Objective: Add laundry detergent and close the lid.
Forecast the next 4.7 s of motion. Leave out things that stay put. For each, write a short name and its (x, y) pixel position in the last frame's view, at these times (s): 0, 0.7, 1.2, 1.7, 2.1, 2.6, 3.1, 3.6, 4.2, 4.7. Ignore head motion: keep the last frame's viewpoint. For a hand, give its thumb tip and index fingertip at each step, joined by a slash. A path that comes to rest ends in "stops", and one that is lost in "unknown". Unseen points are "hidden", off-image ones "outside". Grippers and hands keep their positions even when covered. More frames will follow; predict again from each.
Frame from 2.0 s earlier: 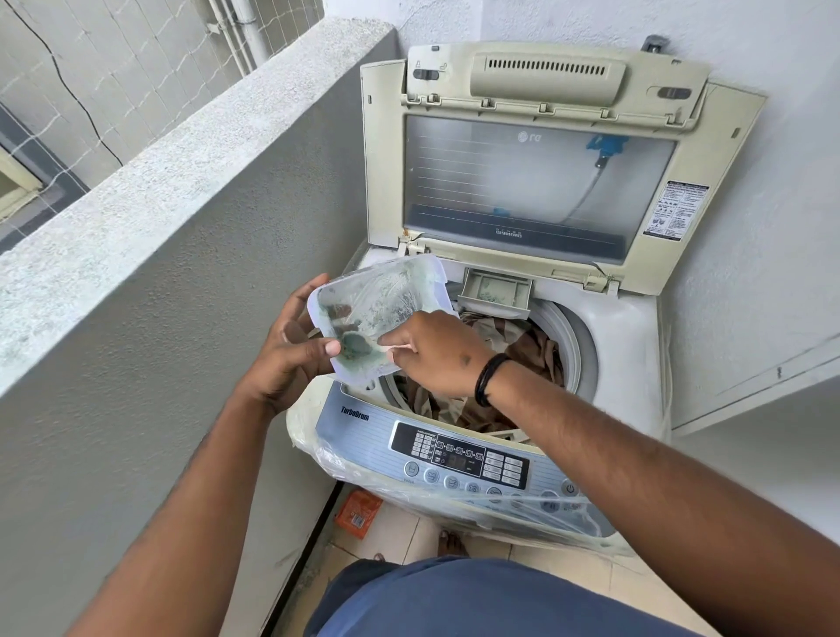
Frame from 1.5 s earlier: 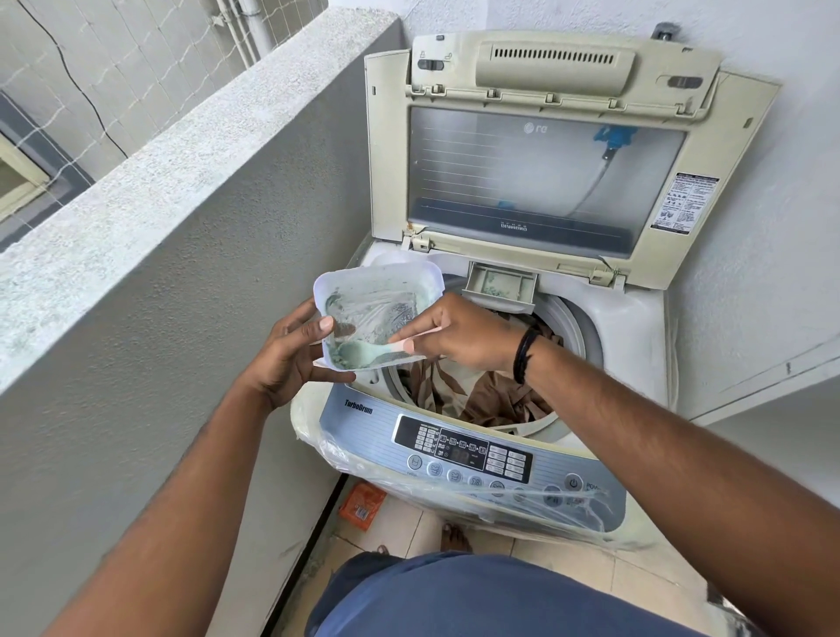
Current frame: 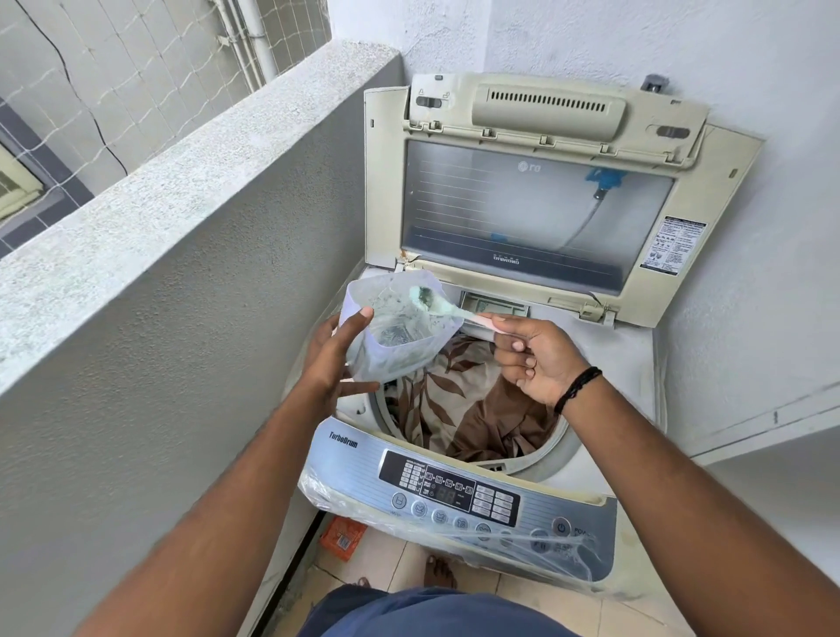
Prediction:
translucent plastic detergent container: (398, 324) (399, 335) (395, 348) (402, 346) (407, 348) (410, 350) (410, 351) (412, 349) (417, 345) (408, 329)
pink plastic spoon: (459, 313) (514, 325) (504, 326) (507, 325) (505, 327) (508, 321) (507, 327) (508, 329) (521, 326) (490, 296)
left hand: (373, 310)/(357, 315) (393, 325)/(353, 325) (385, 340)/(349, 337) (389, 340)/(357, 335) (396, 340)/(363, 338) (399, 340)/(367, 339) (395, 343)/(367, 342) (397, 342)/(368, 340) (403, 338)/(370, 338) (381, 328)/(358, 330)
right hand: (494, 326)/(474, 318) (528, 339)/(524, 327) (522, 353)/(514, 329) (520, 354)/(514, 330) (522, 359)/(515, 333) (520, 363)/(518, 336) (520, 365)/(516, 335) (524, 364)/(519, 336) (531, 342)/(527, 328) (519, 316)/(515, 315)

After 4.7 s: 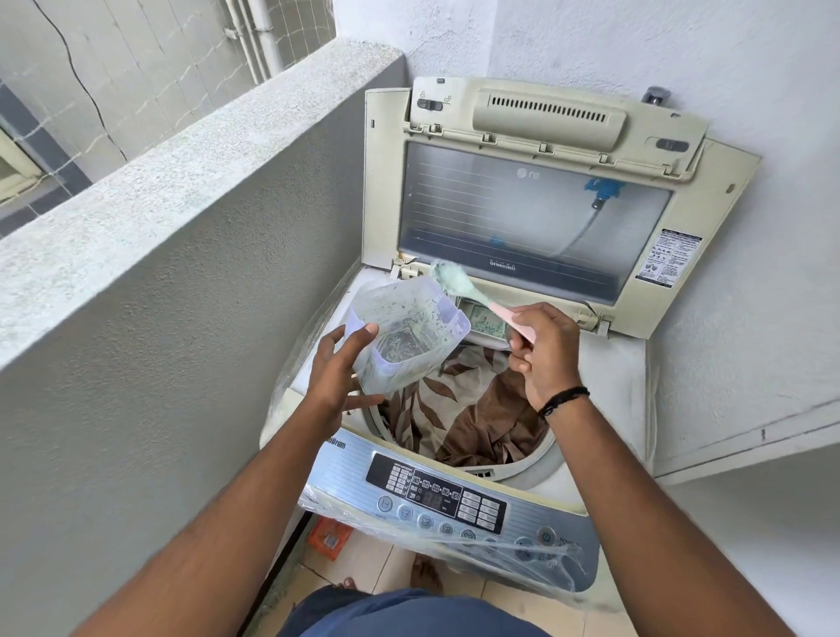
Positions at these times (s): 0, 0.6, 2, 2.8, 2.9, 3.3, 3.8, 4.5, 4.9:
translucent plastic detergent container: (403, 331) (321, 315) outside outside outside outside hidden hidden hidden
pink plastic spoon: (486, 301) (383, 303) hidden hidden hidden hidden hidden hidden hidden
left hand: (374, 330)/(352, 330) (223, 317)/(243, 318) unknown
right hand: (512, 322)/(508, 322) (375, 269)/(374, 275) unknown

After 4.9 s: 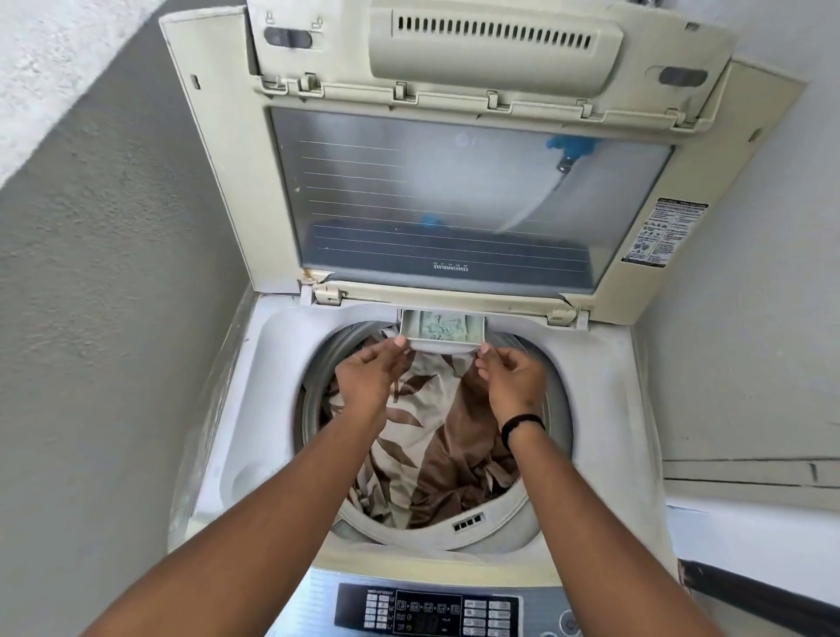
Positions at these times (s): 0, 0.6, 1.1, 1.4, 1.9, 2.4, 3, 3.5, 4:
washing machine lid: (466, 184) (466, 184) (466, 184) (457, 189) (458, 195) (463, 292) (439, 411) (437, 426) (433, 443)
left hand: (403, 343)/(401, 348) (408, 331)/(404, 324) (412, 154)/(383, 151) (420, 56)/outside (381, 105)/outside (298, 343)/(353, 303) (340, 597)/(347, 563) outside/(362, 528) outside/(331, 569)
right hand: (482, 348)/(477, 360) (484, 329)/(477, 331) (546, 170)/(552, 176) (592, 45)/outside (600, 123)/(667, 16) (635, 363)/(626, 316) (559, 589)/(524, 581) (543, 601)/(521, 566) outside

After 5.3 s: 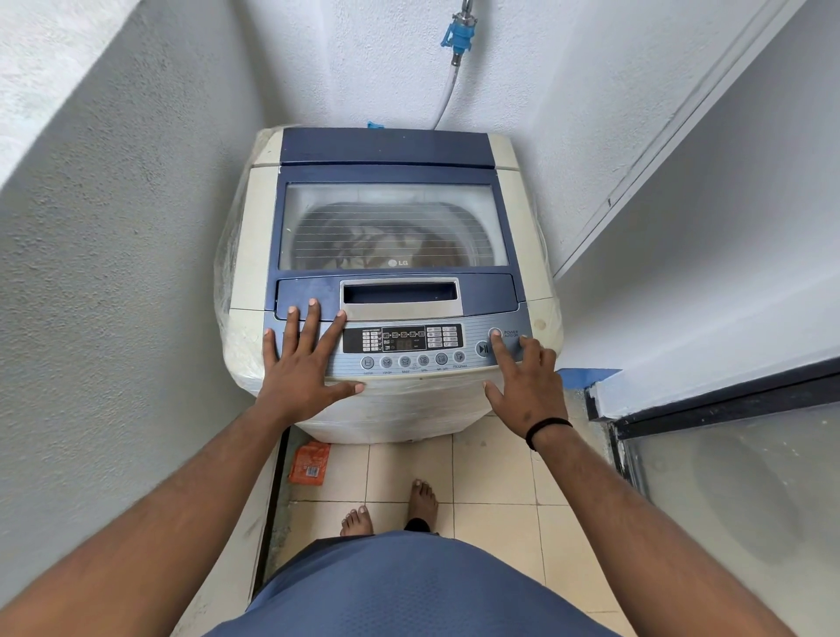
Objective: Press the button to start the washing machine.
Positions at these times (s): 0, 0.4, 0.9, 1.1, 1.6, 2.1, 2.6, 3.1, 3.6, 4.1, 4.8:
right hand: (486, 383)/(499, 336) (496, 369)/(498, 332) (489, 384)/(499, 333) (478, 398)/(499, 339) (423, 401)/(440, 353) (386, 422)/(393, 363) (388, 419)/(390, 359) (383, 400)/(386, 357) (426, 425)/(433, 365) (404, 424)/(399, 360) (392, 413)/(391, 355)

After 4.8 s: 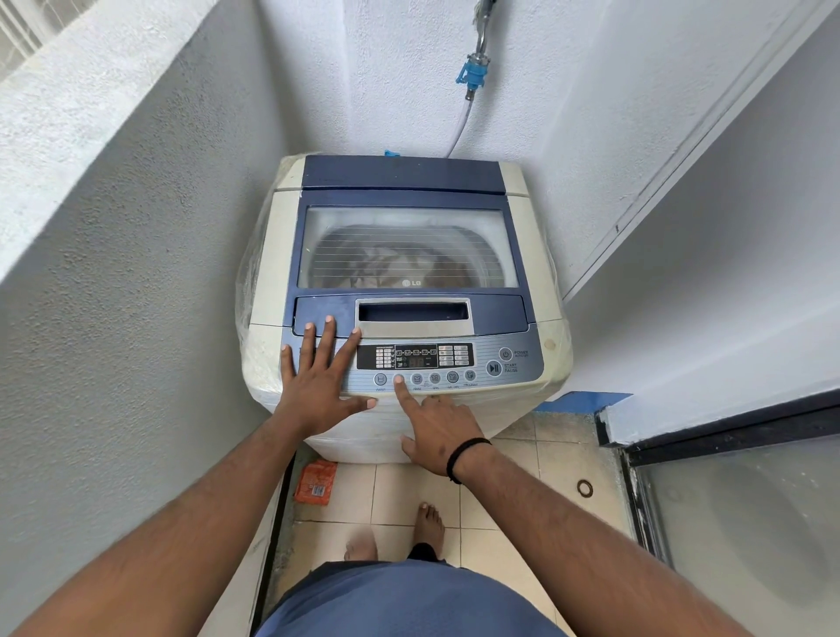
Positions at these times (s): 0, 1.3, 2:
right hand: (404, 430)/(403, 373) (476, 417)/(498, 363) (488, 408)/(506, 362)

